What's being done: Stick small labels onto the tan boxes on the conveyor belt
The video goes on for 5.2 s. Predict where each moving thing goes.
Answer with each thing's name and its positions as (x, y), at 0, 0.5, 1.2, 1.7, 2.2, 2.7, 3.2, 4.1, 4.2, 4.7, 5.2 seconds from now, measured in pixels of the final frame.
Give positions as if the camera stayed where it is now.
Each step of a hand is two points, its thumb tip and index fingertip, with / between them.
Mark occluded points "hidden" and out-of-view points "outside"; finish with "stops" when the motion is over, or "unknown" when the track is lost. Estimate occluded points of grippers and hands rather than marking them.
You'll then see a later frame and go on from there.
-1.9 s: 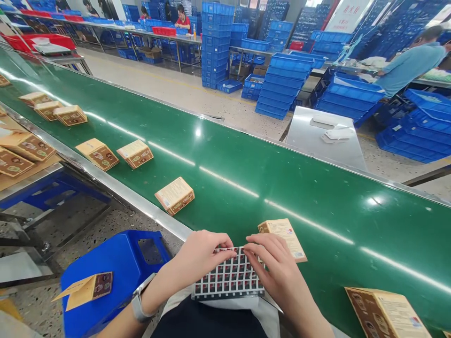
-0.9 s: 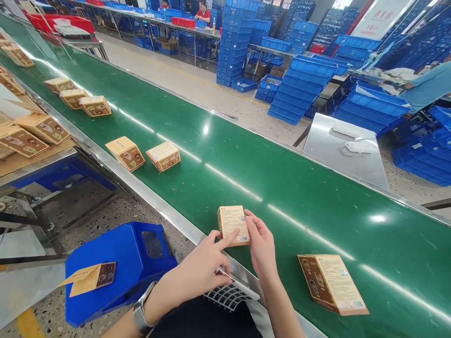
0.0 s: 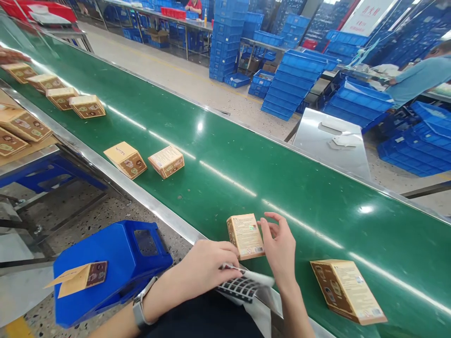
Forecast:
sheet of small shiny labels: (243, 285) (221, 281) (195, 199) (224, 267) (235, 286) (251, 298) (226, 323) (230, 278) (228, 277) (226, 288) (234, 298)
tan printed box: (245, 236) (427, 337) stops
tan printed box: (167, 161) (167, 161) (187, 171) (236, 211) (250, 219) (262, 229) (328, 262) stops
tan printed box: (125, 160) (125, 160) (125, 160) (125, 160) (125, 160) (125, 160) (192, 206) (236, 213) (236, 213) (247, 221) (260, 229)
small shiny label: hidden hidden (277, 235) (253, 205) (259, 212) (273, 221) (337, 253) stops
small shiny label: hidden hidden hidden hidden hidden hidden hidden (272, 236) (263, 216) (257, 215) (269, 224)
left hand: (240, 275)/(237, 275) (225, 260)/(223, 261) (191, 184)/(188, 188) (226, 249)/(224, 251) (240, 274)/(239, 275) (248, 292)/(245, 289) (210, 327)/(222, 324) (228, 266)/(225, 265) (225, 266)/(223, 266) (222, 261)/(223, 267) (231, 268)/(231, 278)
right hand: (262, 220)/(265, 216) (240, 259)/(235, 253) (279, 246)/(280, 239) (259, 208)/(256, 208) (261, 213)/(258, 213) (272, 215)/(282, 210) (194, 216)/(214, 181) (265, 242)/(262, 242) (268, 224)/(262, 221) (260, 214)/(256, 219) (271, 224)/(267, 228)

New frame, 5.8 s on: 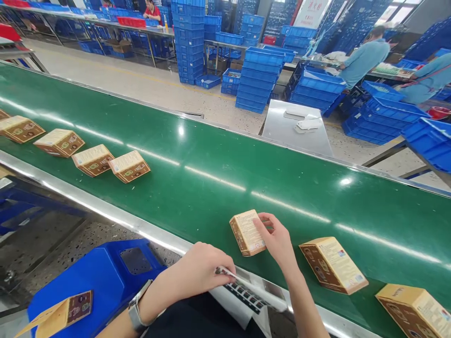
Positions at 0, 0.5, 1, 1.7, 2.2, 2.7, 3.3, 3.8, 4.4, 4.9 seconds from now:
sheet of small shiny labels: (243, 294) (226, 291) (216, 280) (182, 244) (196, 257) (203, 243) (213, 252) (221, 254) (212, 260) (193, 263)
tan printed box: (248, 233) (278, 258) (278, 258) (278, 258) (278, 258) hidden hidden hidden hidden hidden
tan printed box: (130, 166) (130, 166) (130, 166) (130, 166) (151, 191) (180, 185) (196, 190) (211, 196) (227, 211) (227, 211)
tan printed box: (93, 160) (93, 160) (93, 160) (93, 160) (93, 160) (93, 160) (93, 160) (93, 160) (93, 160) (164, 207)
small shiny label: (256, 225) (269, 233) (269, 233) hidden hidden hidden hidden hidden hidden hidden
small shiny label: hidden hidden hidden (223, 220) (197, 191) (164, 171) (189, 178) (259, 222) stops
left hand: (233, 281)/(234, 281) (214, 267)/(215, 261) (214, 251)/(210, 257) (167, 216)/(167, 220) (188, 228)/(189, 230) (197, 215)/(198, 218) (210, 223)/(211, 226) (220, 227)/(220, 229) (203, 236)/(207, 240) (188, 232)/(188, 234)
right hand: (259, 217)/(259, 217) (229, 259)/(223, 250) (230, 254)/(223, 254) (244, 220)/(244, 217) (228, 191)/(226, 191) (200, 172)/(202, 176) (215, 179)/(218, 185) (229, 179)/(235, 177) (217, 231)/(211, 233) (210, 193)/(212, 188)

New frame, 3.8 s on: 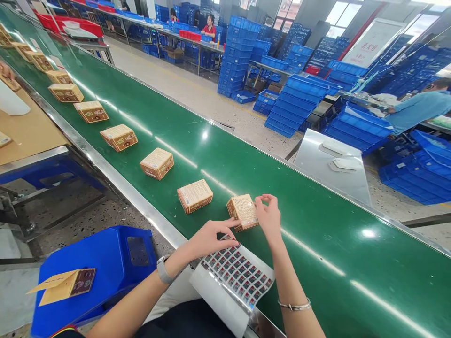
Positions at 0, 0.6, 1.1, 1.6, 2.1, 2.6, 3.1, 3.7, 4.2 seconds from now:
sheet of small shiny labels: (236, 275) (229, 279) (204, 274) (207, 280) (213, 290) (220, 286) (202, 262) (209, 281) (219, 292)
tan printed box: (243, 212) (272, 238) stops
tan printed box: (195, 195) (195, 195) (213, 214) (222, 219) (237, 229) (290, 284) stops
tan printed box: (156, 163) (156, 163) (156, 163) (156, 163) (156, 163) (156, 163) (156, 163) (217, 211) (231, 220)
small shiny label: hidden hidden (233, 206) (234, 212) (240, 219) (250, 230) (266, 248) stops
small shiny label: hidden hidden hidden hidden hidden hidden (229, 214) (227, 205) (270, 245)
left hand: (240, 245)/(238, 247) (224, 250)/(224, 254) (206, 240)/(204, 242) (216, 249)/(213, 252) (229, 260)/(223, 262) (227, 255)/(214, 260) (202, 237)/(199, 241) (216, 254)/(215, 256) (226, 264)/(222, 266)
right hand: (257, 197)/(261, 196) (239, 249)/(233, 249) (235, 206)/(236, 201) (238, 209)/(237, 213) (249, 215)/(259, 208) (231, 250)/(228, 249) (238, 217)/(232, 216) (235, 205)/(234, 209) (247, 208)/(255, 207)

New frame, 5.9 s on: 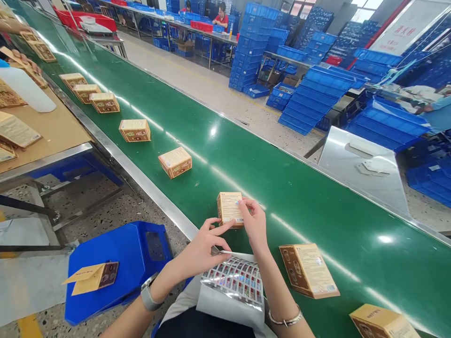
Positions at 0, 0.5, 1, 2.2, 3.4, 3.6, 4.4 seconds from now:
sheet of small shiny labels: (234, 283) (244, 296) (250, 282) (248, 302) (209, 264) (213, 266) (231, 286)
tan printed box: (231, 209) (244, 219) (349, 299) stops
tan printed box: (175, 161) (175, 161) (175, 161) (175, 161) (236, 208) (239, 211) (258, 226)
small shiny label: (239, 202) hidden hidden hidden (346, 288) stops
small shiny label: hidden hidden hidden (323, 322) (254, 205) (252, 203) (270, 217)
left hand: (226, 255)/(232, 261) (237, 267)/(243, 274) (234, 241)/(228, 229) (262, 276)/(257, 280) (218, 253)/(214, 256) (223, 254)/(219, 256) (240, 272)/(237, 274)
right hand: (241, 201)/(239, 204) (253, 203)/(260, 201) (278, 272)/(273, 250) (276, 284)/(272, 290) (255, 212)/(252, 209) (253, 203)/(248, 203) (267, 213)/(274, 210)

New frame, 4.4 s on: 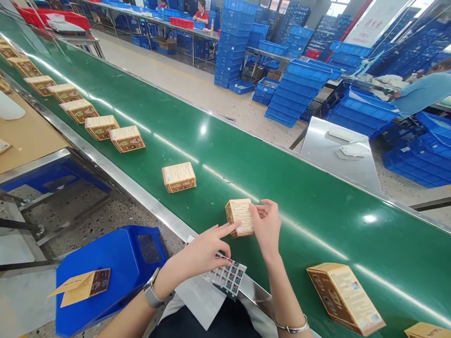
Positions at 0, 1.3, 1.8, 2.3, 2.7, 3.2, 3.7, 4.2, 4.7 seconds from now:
sheet of small shiny labels: (222, 278) (191, 247) (207, 270) (221, 281) (229, 290) (228, 285) (222, 286) (186, 217) (201, 254)
tan printed box: (241, 217) (373, 312) (373, 312) (373, 312) (373, 312) (373, 312) (373, 312) (373, 312) hidden
tan printed box: (179, 177) (206, 200) (219, 210) (229, 218) (239, 224) (348, 313) stops
tan printed box: (127, 139) (127, 139) (127, 139) (127, 139) (127, 139) (127, 139) (127, 139) (193, 182) (208, 199)
small shiny label: (251, 207) (289, 240) (289, 240) (289, 240) (289, 240) (289, 240) (289, 240) hidden hidden
small shiny label: hidden (242, 205) (230, 201) (239, 211) (248, 217) (259, 226) (275, 239) (301, 261) (301, 261)
small shiny label: hidden hidden hidden hidden hidden hidden hidden (249, 221) (220, 190)
left hand: (230, 264)/(227, 266) (199, 229)/(195, 231) (211, 258)/(209, 264) (221, 271)/(220, 276) (229, 280)/(226, 284) (237, 265)/(235, 267) (227, 267)/(230, 267) (190, 202)/(186, 205) (208, 241)/(208, 244)
right hand: (252, 204)/(260, 201) (251, 207)/(244, 204) (234, 203)/(232, 202) (244, 212)/(242, 211) (250, 216)/(253, 218) (257, 251)/(254, 244) (245, 261)/(239, 263) (257, 229)/(253, 225) (222, 188)/(219, 190)

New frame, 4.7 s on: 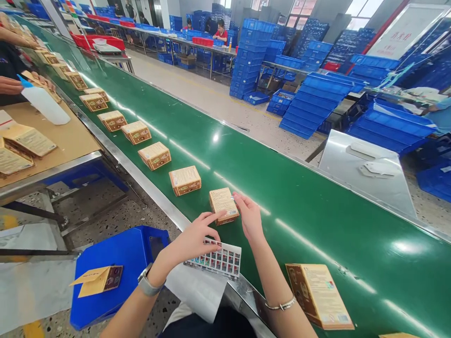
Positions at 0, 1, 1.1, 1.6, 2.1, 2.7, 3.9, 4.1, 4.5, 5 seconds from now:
sheet of small shiny labels: (213, 260) (237, 268) (235, 277) (226, 276) (216, 256) (230, 288) (228, 281) (230, 282) (226, 281) (225, 271)
tan printed box: (223, 205) (346, 318) stops
tan printed box: (185, 180) (185, 180) (185, 180) (185, 180) (226, 214) (236, 225) (297, 275) stops
tan printed box: (154, 155) (154, 155) (154, 155) (154, 155) (154, 155) (154, 155) (154, 155) (154, 155) (154, 155) (238, 224)
small shiny label: (233, 197) hidden hidden hidden hidden (299, 254) hidden hidden hidden hidden
small shiny label: hidden hidden hidden hidden (241, 208) (246, 217) hidden hidden hidden (311, 272)
small shiny label: hidden hidden hidden hidden hidden hidden hidden hidden (237, 260) (259, 223)
left hand: (220, 248)/(219, 251) (239, 259)/(239, 261) (240, 260)/(240, 256) (233, 253)/(232, 258) (216, 240)/(215, 241) (228, 274)/(226, 275) (234, 259)/(228, 264) (230, 257)/(228, 265) (228, 259)/(225, 267) (221, 259)/(218, 265)
right hand: (236, 196)/(232, 197) (254, 231)/(252, 226) (248, 256)/(244, 249) (253, 260)/(243, 262) (245, 208)/(245, 201) (248, 216)/(245, 218) (248, 259)/(238, 255) (246, 259)/(240, 253) (246, 259)/(240, 264) (262, 234)/(260, 229)

